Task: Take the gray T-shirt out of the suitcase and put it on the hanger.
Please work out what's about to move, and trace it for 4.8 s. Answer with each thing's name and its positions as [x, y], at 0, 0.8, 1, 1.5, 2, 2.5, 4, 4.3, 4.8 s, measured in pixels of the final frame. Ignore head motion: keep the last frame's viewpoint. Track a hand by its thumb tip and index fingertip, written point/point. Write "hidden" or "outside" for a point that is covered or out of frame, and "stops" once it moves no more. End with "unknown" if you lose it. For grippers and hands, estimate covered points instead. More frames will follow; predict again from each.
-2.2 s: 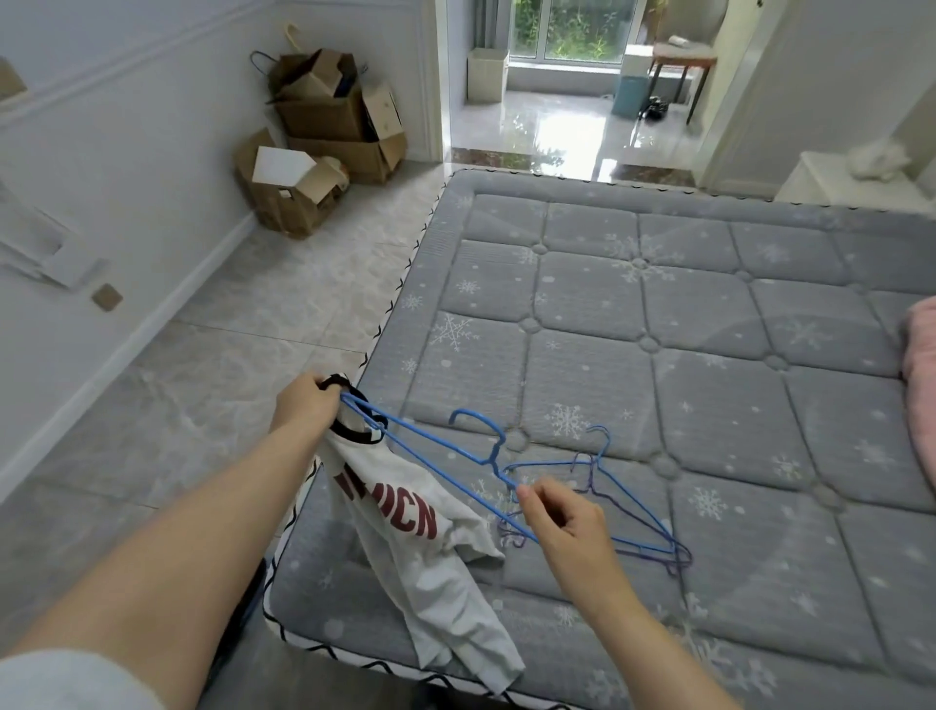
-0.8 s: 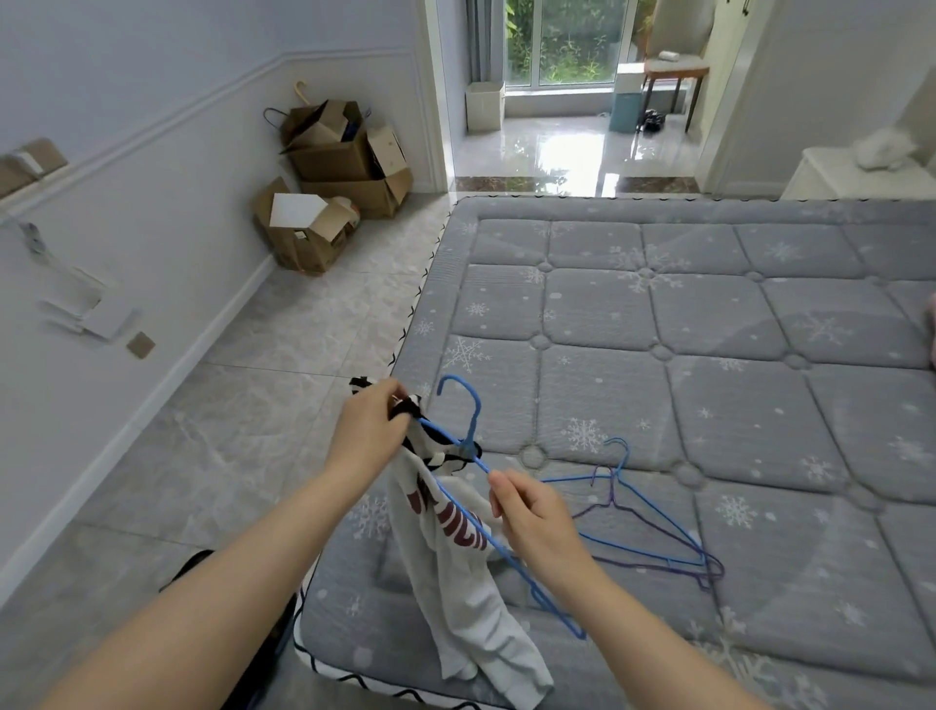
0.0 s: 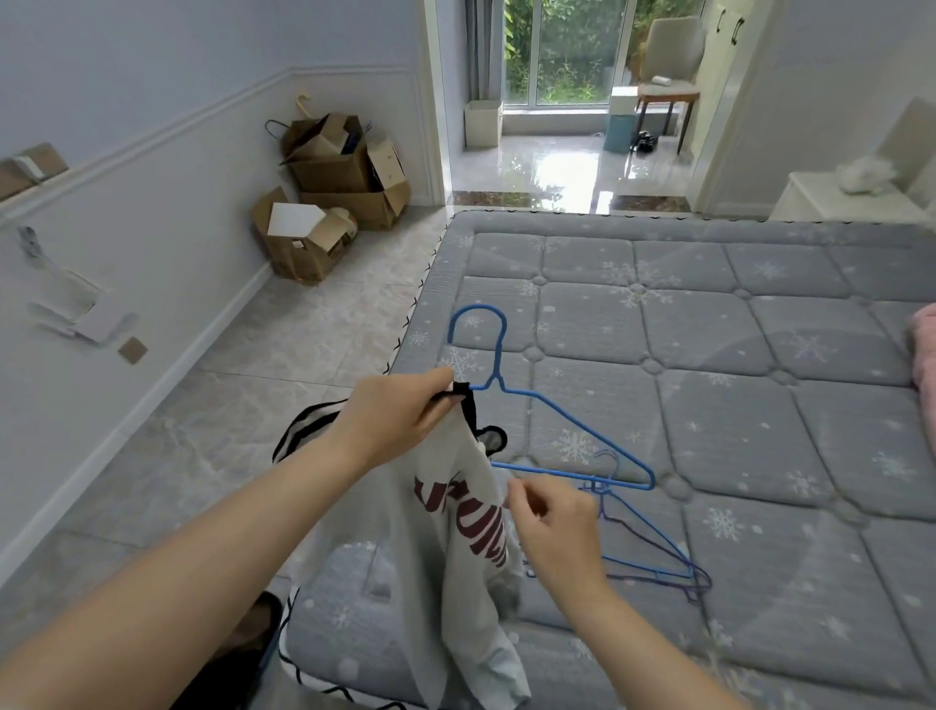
gray T-shirt with red lettering: [436, 545] [482, 534] [501, 531] [506, 530] [482, 550] [441, 472] outside outside hidden
blue wire hanger: [497, 425] [488, 415] [480, 418] [471, 423] [496, 444] [457, 352] [198, 589] outside hidden
left hand: [455, 394]/[428, 400] [452, 403]/[427, 412] [441, 410]/[427, 417] [434, 410]/[412, 414] [468, 434]/[440, 435] [321, 368]/[302, 381] outside unknown
right hand: [515, 480]/[517, 512] [592, 468]/[585, 463] [632, 447]/[626, 444] [645, 450]/[649, 451] [535, 430]/[525, 429] [548, 345]/[551, 354] [368, 483]/[370, 500] outside unknown

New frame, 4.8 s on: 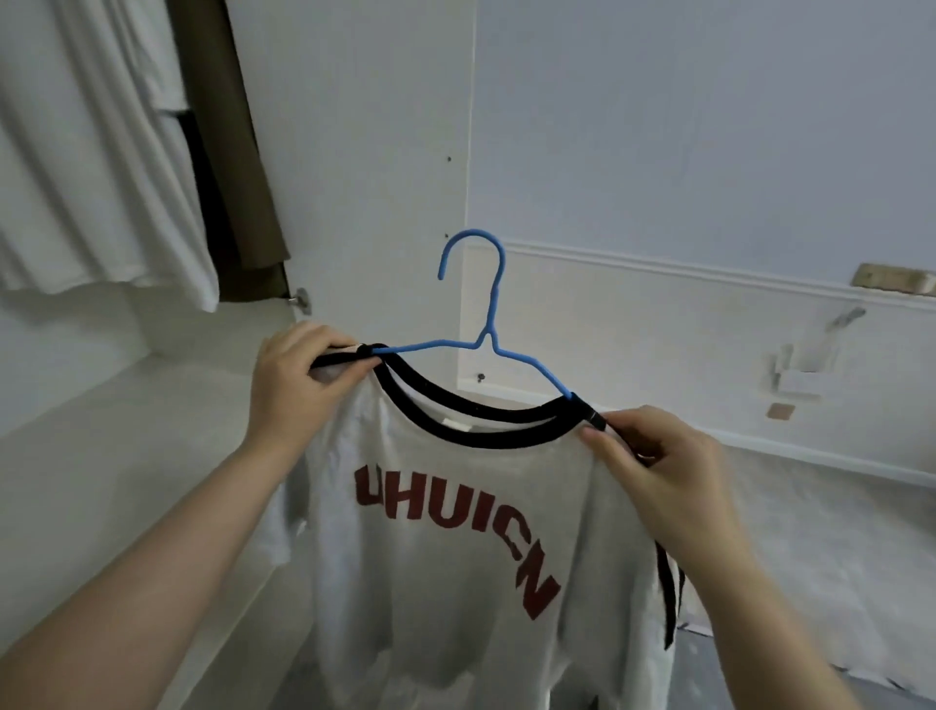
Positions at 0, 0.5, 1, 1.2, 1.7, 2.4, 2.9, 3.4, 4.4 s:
gray T-shirt with red lettering: [475, 556] [381, 450] [331, 356] [296, 343] [159, 300] outside outside outside outside
blue wire hanger: [483, 375] [347, 317] [288, 235] [238, 225] [75, 160] outside outside outside outside
left hand: [372, 356]/[355, 353] [256, 337]/[247, 312] [189, 271]/[142, 228] [137, 252]/[112, 215] outside outside outside outside outside
right hand: [585, 437]/[582, 431] [436, 342]/[434, 346] [358, 250]/[358, 263] [319, 245]/[318, 257] [213, 196]/[211, 209] outside outside outside [78, 168]/[80, 168]

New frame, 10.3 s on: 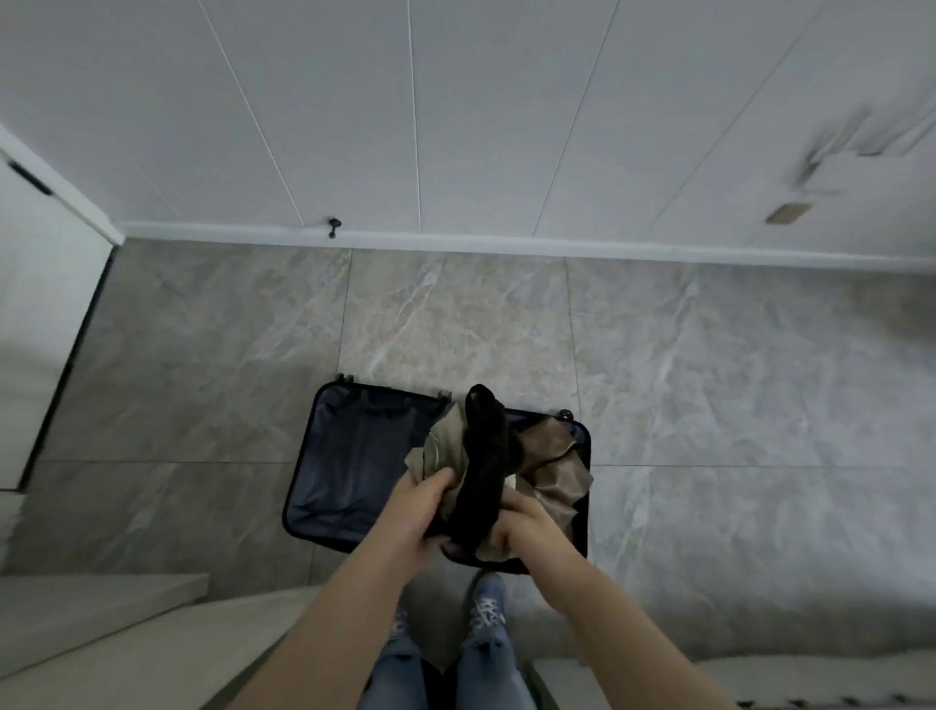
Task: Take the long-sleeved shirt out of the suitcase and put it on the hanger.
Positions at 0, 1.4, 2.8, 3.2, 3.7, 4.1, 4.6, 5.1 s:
khaki and black long-sleeved shirt: [468, 466] hidden hidden hidden hidden outside outside outside

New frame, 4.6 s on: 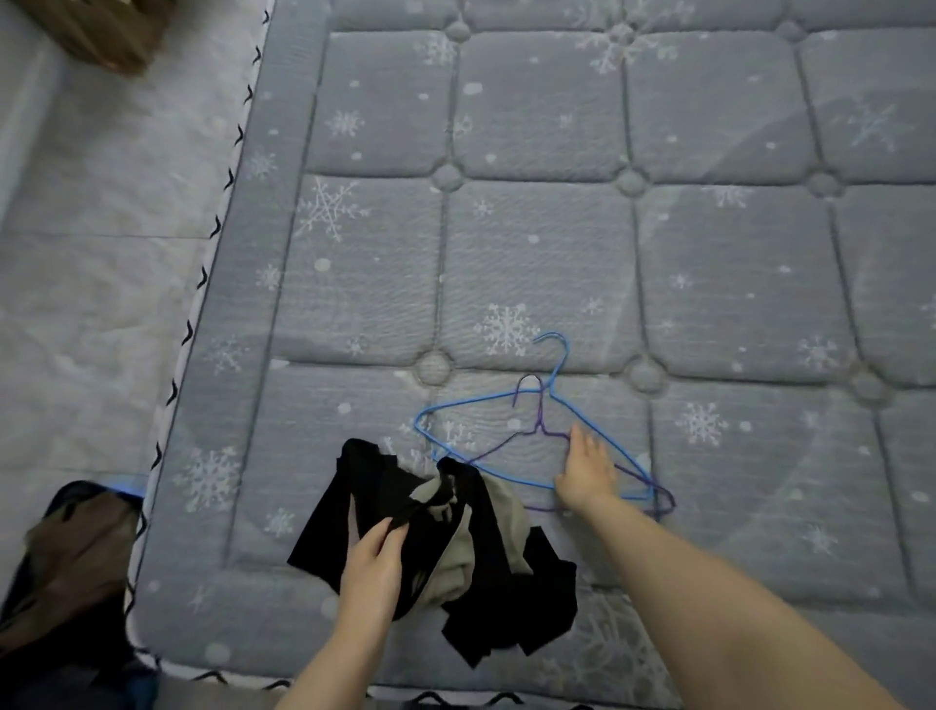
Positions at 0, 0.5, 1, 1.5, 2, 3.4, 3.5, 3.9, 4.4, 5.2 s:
khaki and black long-sleeved shirt: [446, 553] [434, 578] [310, 676] outside outside outside outside outside outside outside
purple wire hanger: [538, 461] [513, 501] [379, 628] outside outside hidden hidden outside outside outside
left hand: [403, 524]/[419, 518] [373, 551]/[389, 542] [137, 596]/[171, 574] outside outside unknown
right hand: [565, 474]/[580, 427] [511, 497]/[516, 518] [398, 642]/[407, 676] outside outside [291, 591]/[285, 568] [338, 579]/[303, 584] [403, 577]/[419, 591] [365, 693]/[341, 661] [523, 670]/[445, 572]

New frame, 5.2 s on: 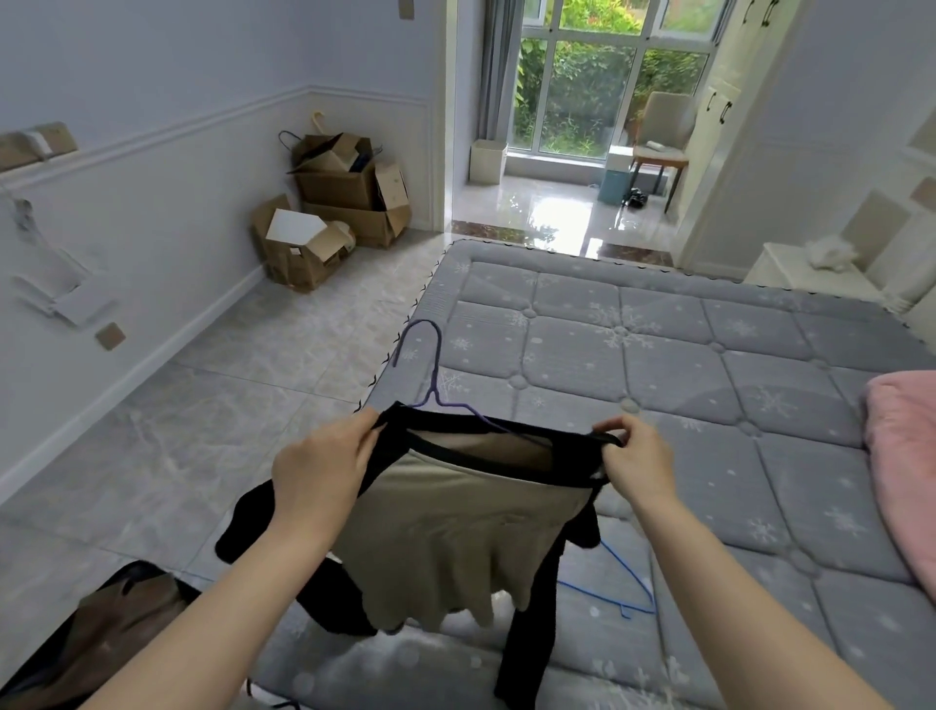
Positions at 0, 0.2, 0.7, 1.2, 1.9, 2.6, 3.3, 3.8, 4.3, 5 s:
khaki and black long-sleeved shirt: [450, 527] [456, 530] [471, 525] [457, 482] [410, 500] [352, 675] hidden hidden hidden hidden
purple wire hanger: [437, 422] [451, 422] [476, 410] [475, 347] [431, 348] [281, 528] hidden hidden hidden hidden
left hand: [372, 432]/[362, 439] [392, 434]/[387, 440] [416, 413]/[412, 415] [358, 370]/[353, 381] [303, 383]/[299, 393] outside/[109, 709] unknown
right hand: [615, 452]/[596, 431] [590, 455]/[577, 441] [560, 416]/[539, 390] [567, 368]/[554, 367] [501, 341]/[489, 351] [359, 467]/[346, 490] unknown

